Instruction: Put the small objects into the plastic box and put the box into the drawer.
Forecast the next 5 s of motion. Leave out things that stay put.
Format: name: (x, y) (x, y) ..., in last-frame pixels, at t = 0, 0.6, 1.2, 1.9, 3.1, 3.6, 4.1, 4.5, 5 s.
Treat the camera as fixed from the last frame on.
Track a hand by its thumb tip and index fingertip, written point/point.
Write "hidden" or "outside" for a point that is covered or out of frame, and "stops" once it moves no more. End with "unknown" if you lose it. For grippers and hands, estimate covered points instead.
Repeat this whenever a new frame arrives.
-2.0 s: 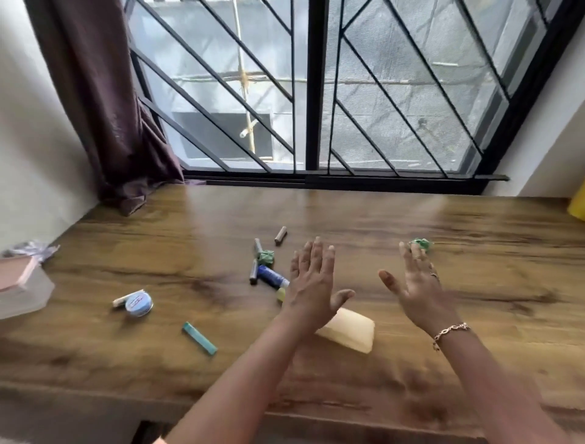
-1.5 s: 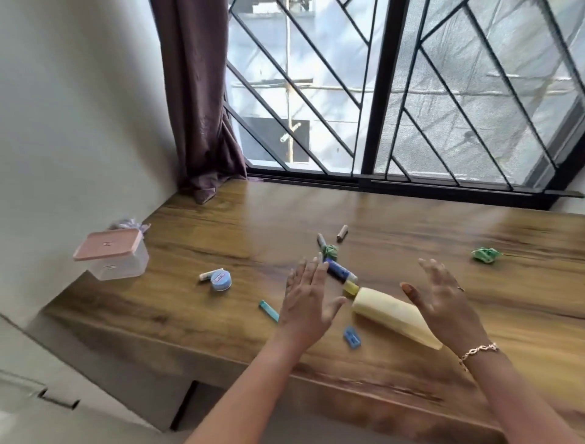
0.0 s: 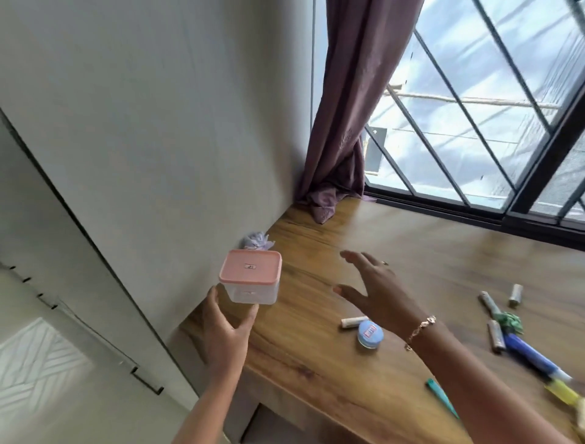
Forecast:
clear plastic box: (251, 289) (250, 291) (270, 292) (325, 296) (338, 256) (356, 266) (378, 277) (399, 282) (393, 293)
pink box lid: (250, 266) (248, 267) (272, 266) (344, 284) (426, 279) (408, 303) (408, 319) stops
white battery: (496, 335) (496, 335) (496, 335) (496, 335) (496, 335) (496, 335) (464, 316) (437, 300) (403, 279)
left hand: (255, 306)/(216, 284) (256, 297)/(241, 263) (271, 300)/(262, 255) (342, 315)/(332, 263) (349, 284)/(330, 240) (366, 292)/(349, 249) (390, 305)/(369, 259) (412, 314)/(389, 263) (422, 318)/(399, 268)
right hand: (325, 283)/(332, 246) (253, 290)/(251, 248) (278, 287)/(268, 246) (341, 305)/(323, 246) (416, 295)/(437, 247) (406, 324)/(429, 280) (430, 319)/(445, 294) (497, 313)/(487, 291) (408, 271)/(395, 270)

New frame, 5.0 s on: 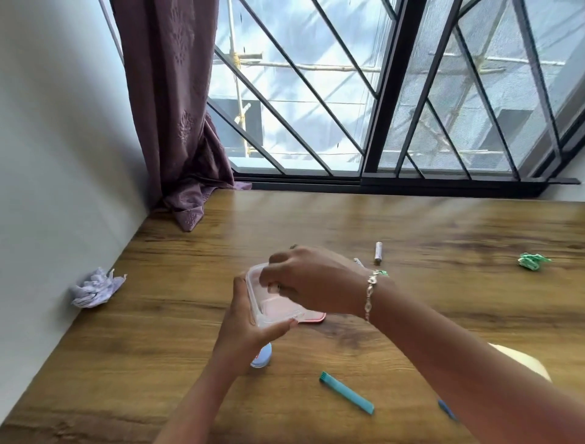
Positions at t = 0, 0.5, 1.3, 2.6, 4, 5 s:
clear plastic box: (271, 300) (200, 291) (184, 307) (296, 279) (325, 283) (331, 296)
white battery: (240, 344) (240, 344) (212, 282) (293, 281) (324, 285) hidden
white battery: (358, 263) (358, 263) (358, 263) (353, 260) (331, 295) (351, 304)
white battery: (378, 252) (378, 252) (378, 252) hidden (376, 255) (333, 297)
left hand: (299, 325)/(269, 275) (218, 324)/(182, 280) (198, 341)/(163, 295) (308, 313)/(277, 268) (336, 319)/(305, 272) (353, 326)/(322, 276)
right hand: (275, 278)/(263, 280) (248, 261)/(243, 262) (213, 282)/(206, 275) (357, 258)/(348, 254) (384, 252)/(363, 251) (339, 291)/(335, 293)

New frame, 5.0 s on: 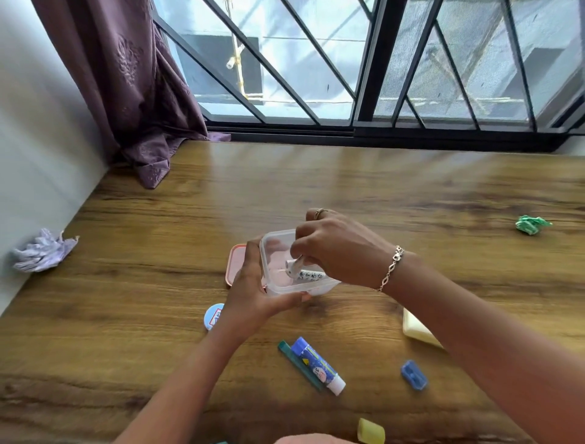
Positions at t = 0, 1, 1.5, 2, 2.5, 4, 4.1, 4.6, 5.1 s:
clear plastic box: (291, 265) (208, 282) (175, 289) (199, 281) (209, 302) (244, 318) (245, 320) (232, 329) (223, 370)
pink box lid: (245, 265) (245, 265) (269, 267) (192, 252) (198, 279) (234, 279) (234, 281) (227, 290) (216, 334)
white battery: hidden (209, 290) (174, 297) (194, 284) hidden hidden hidden hidden hidden
white battery: (311, 275) (190, 322) (139, 335) (163, 314) hidden hidden hidden hidden hidden
white battery: (296, 265) (212, 309) (166, 319) (183, 302) hidden hidden hidden hidden hidden
left hand: (312, 298)/(283, 243) (207, 338)/(187, 267) (175, 348)/(155, 272) (208, 326)/(181, 256) (226, 326)/(201, 259) (197, 224)/(215, 259) (198, 226)/(216, 257) (184, 241)/(210, 262) (178, 301)/(199, 297)
right hand: (305, 258)/(299, 260) (287, 280)/(278, 257) (271, 287)/(268, 238) (210, 262)/(203, 241) (207, 305)/(199, 276) (256, 220)/(261, 245) (254, 222)/(258, 246) (255, 254)/(244, 258) (247, 305)/(240, 306)

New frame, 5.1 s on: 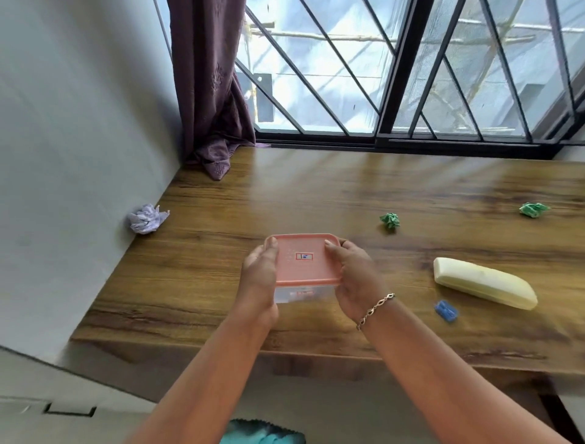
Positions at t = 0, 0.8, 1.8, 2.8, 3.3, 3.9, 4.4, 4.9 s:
clear plastic box: (304, 291) (302, 308) (302, 308) (302, 308) (302, 308) (302, 308) (303, 312) (216, 425)
pink box lid: (304, 258) (302, 280) (302, 280) (302, 280) (302, 280) (302, 280) (303, 284) (220, 407)
wooden drawer: (311, 364) (311, 364) (321, 378) (332, 429) outside stops
left hand: (275, 237)/(285, 238) (146, 317)/(156, 320) (185, 398)/(218, 370) unknown
right hand: (322, 244)/(319, 241) (439, 350)/(412, 352) (456, 406)/(431, 396) unknown

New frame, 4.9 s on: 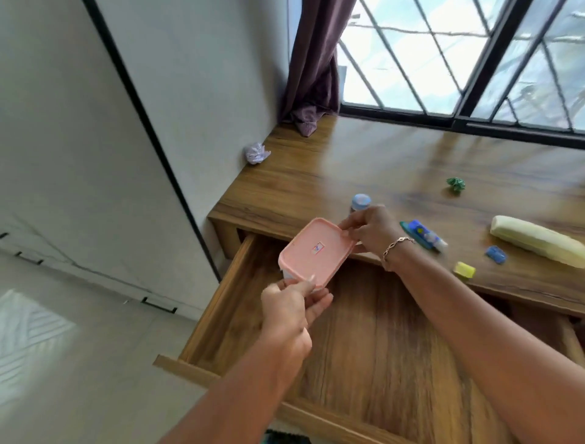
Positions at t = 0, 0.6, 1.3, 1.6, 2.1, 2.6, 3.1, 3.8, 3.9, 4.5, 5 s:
clear plastic box: (306, 273) (258, 332) (240, 336) stops
pink box lid: (317, 251) (253, 319) (233, 326) (238, 327) stops
small round blue tin: (361, 202) (361, 202) (361, 202) (361, 202) (361, 202) (361, 202) (359, 204) (297, 292) (289, 333) (269, 372) (269, 372)
left hand: (311, 286)/(303, 282) (262, 333)/(253, 333) (242, 318)/(237, 329) (265, 299)/(234, 301) (347, 271)/(319, 230) (362, 260)/(341, 219) (320, 301)/(309, 263) (251, 285)/(255, 276) (249, 287)/(253, 278) (260, 285)/(262, 273) (302, 300)/(299, 272)
right hand: (343, 242)/(334, 234) (274, 292)/(266, 290) (256, 300)/(252, 297) (267, 293)/(263, 289) (369, 254)/(363, 246) (385, 216)/(384, 206) (358, 212)/(354, 195) (293, 305)/(288, 284) (286, 339)/(282, 315) (281, 371)/(262, 347) (312, 381)/(314, 335)

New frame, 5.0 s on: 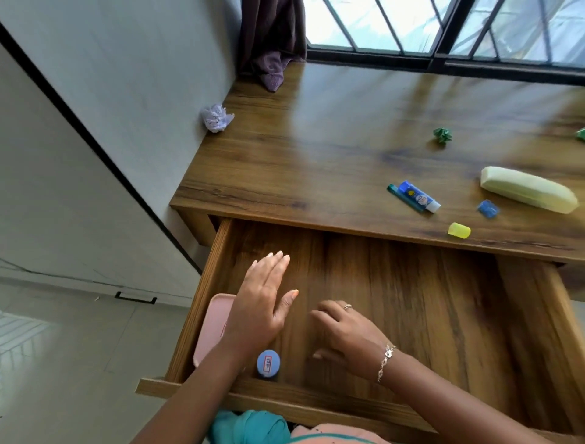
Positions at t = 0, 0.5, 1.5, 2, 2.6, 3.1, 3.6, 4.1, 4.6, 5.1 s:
blue glue stick: (419, 197) (419, 197) (423, 203) (425, 202) (423, 203) (438, 198) (427, 214) (387, 261) (313, 367) (305, 373)
yellow glue cap: (459, 231) (459, 231) (452, 224) (462, 216) (460, 219) (474, 205) (448, 216) (411, 263) (365, 312) (320, 360)
left hand: (297, 289)/(288, 257) (355, 275)/(350, 245) (421, 196)/(432, 193) (420, 192)/(434, 186) (417, 195)/(429, 190) (435, 199)/(436, 189) (425, 218)/(425, 209) (388, 268)/(390, 255) (325, 373)/(321, 356) (302, 355)/(309, 349)
right hand: (317, 366)/(313, 319) (418, 304)/(422, 277) (453, 230)/(449, 215) (459, 222)/(457, 209) (461, 224)/(457, 209) (466, 213)/(469, 195) (442, 224)/(443, 207) (398, 271)/(394, 256) (332, 372)/(326, 352) (314, 364)/(304, 350)

